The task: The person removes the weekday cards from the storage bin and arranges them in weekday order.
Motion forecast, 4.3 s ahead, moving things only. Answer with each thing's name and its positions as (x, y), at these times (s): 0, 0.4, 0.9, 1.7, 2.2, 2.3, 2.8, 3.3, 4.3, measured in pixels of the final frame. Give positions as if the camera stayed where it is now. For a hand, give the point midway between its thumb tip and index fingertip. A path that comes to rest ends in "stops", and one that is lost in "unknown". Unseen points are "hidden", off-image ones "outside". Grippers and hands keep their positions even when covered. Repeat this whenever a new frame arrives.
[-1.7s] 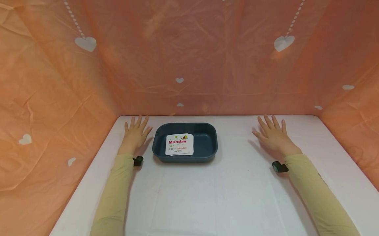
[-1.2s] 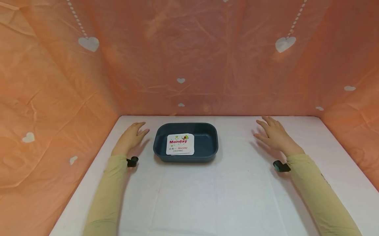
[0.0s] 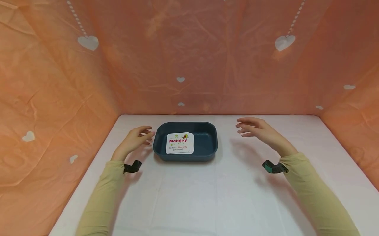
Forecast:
right hand: (237, 124) (220, 121) (202, 124) (193, 125) (191, 128) (190, 129) (183, 132) (181, 133) (180, 137)

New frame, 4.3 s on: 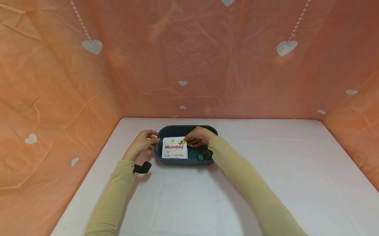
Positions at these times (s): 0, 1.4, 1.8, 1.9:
white Monday card: (175, 148) (180, 146) (187, 140) (190, 136)
right hand: (182, 140) (188, 136) (193, 129) (197, 125)

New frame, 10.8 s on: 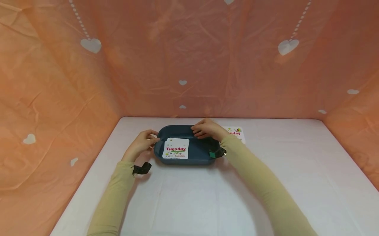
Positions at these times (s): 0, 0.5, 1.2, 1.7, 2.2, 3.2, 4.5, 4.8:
right hand: (190, 128) (188, 132) (184, 135) (182, 136) (182, 136) (182, 141) (185, 138) (186, 137)

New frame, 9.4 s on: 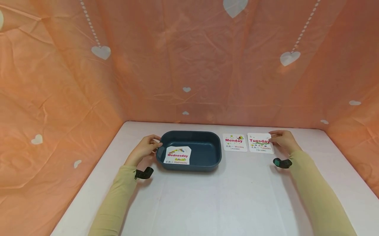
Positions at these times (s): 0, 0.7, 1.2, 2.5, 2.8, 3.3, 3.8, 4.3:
right hand: (267, 137) (266, 138) (265, 138) (263, 131) (254, 127) (238, 121) (217, 123) (201, 127)

